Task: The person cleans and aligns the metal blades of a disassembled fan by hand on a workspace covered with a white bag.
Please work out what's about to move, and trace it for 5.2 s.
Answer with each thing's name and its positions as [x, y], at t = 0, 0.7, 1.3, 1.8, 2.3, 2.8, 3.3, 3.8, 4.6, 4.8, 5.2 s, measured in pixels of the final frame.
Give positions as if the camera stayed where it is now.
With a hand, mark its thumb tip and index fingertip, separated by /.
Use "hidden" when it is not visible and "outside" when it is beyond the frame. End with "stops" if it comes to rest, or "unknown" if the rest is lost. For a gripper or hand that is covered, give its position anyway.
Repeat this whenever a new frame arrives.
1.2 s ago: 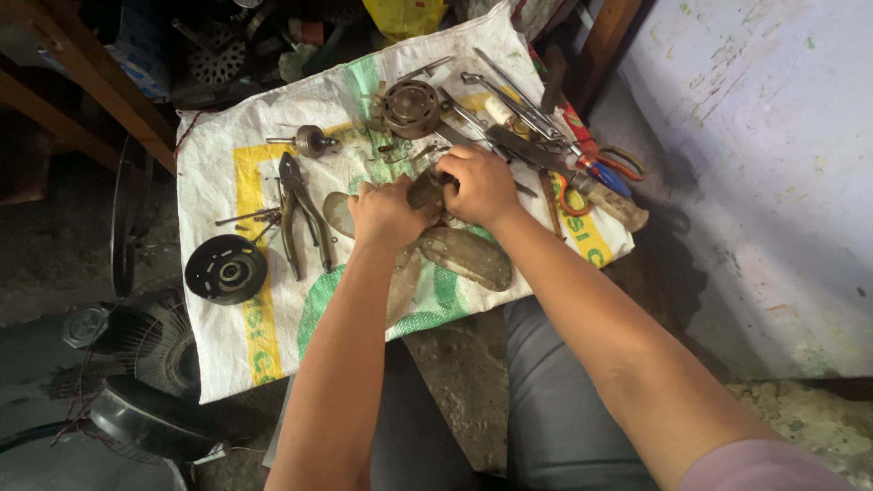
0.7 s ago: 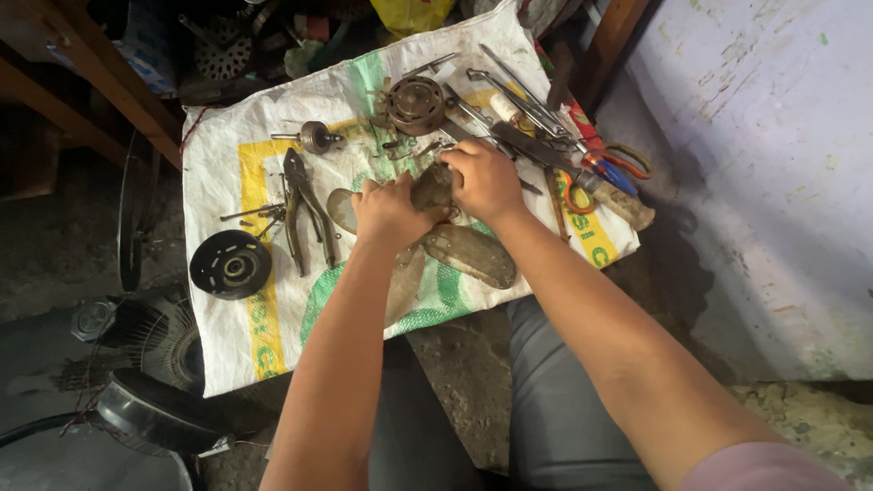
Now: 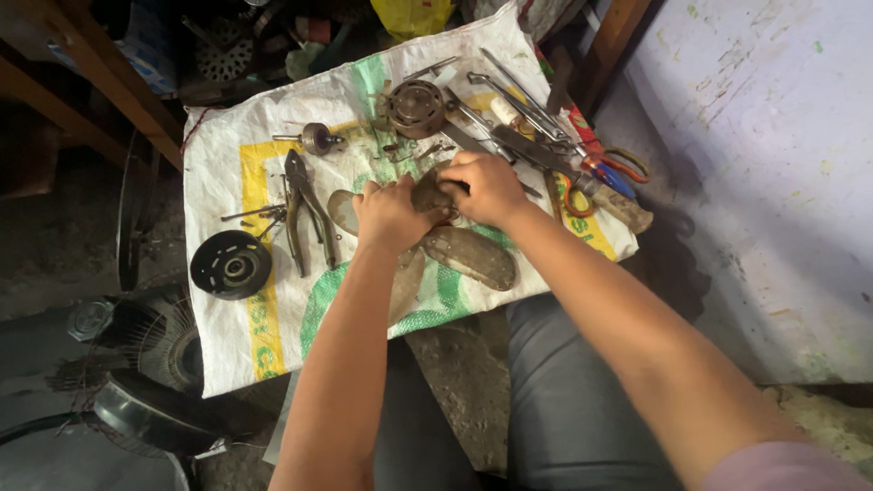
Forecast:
left hand: [447, 215]/[411, 185] [443, 213]/[411, 182] [443, 217]/[410, 183] [436, 213]/[409, 191] [439, 211]/[404, 190] [431, 207]/[397, 181] [436, 211]/[398, 182] [427, 200]/[400, 183] [446, 214]/[398, 182] [441, 216]/[397, 183] [408, 205]/[405, 178]
right hand: [446, 190]/[441, 179] [445, 188]/[441, 184] [443, 190]/[437, 187] [430, 196]/[424, 194] [436, 197]/[429, 194] [439, 202]/[437, 201] [437, 191]/[435, 192] [434, 199]/[431, 199] [452, 167]/[439, 160] [448, 202]/[437, 194] [445, 211]/[440, 202]

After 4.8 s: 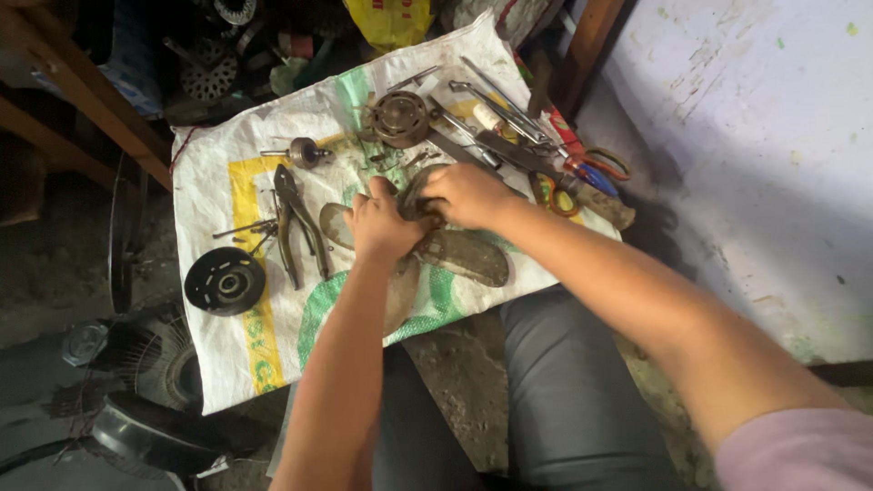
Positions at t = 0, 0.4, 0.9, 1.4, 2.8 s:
left hand: [433, 222]/[387, 191] [399, 212]/[395, 186] [404, 212]/[396, 184] [404, 217]/[393, 192] [408, 206]/[395, 201]
right hand: [439, 208]/[428, 200] [436, 217]/[431, 208] [446, 202]/[444, 202] [434, 199]/[429, 197] [451, 191]/[451, 178]

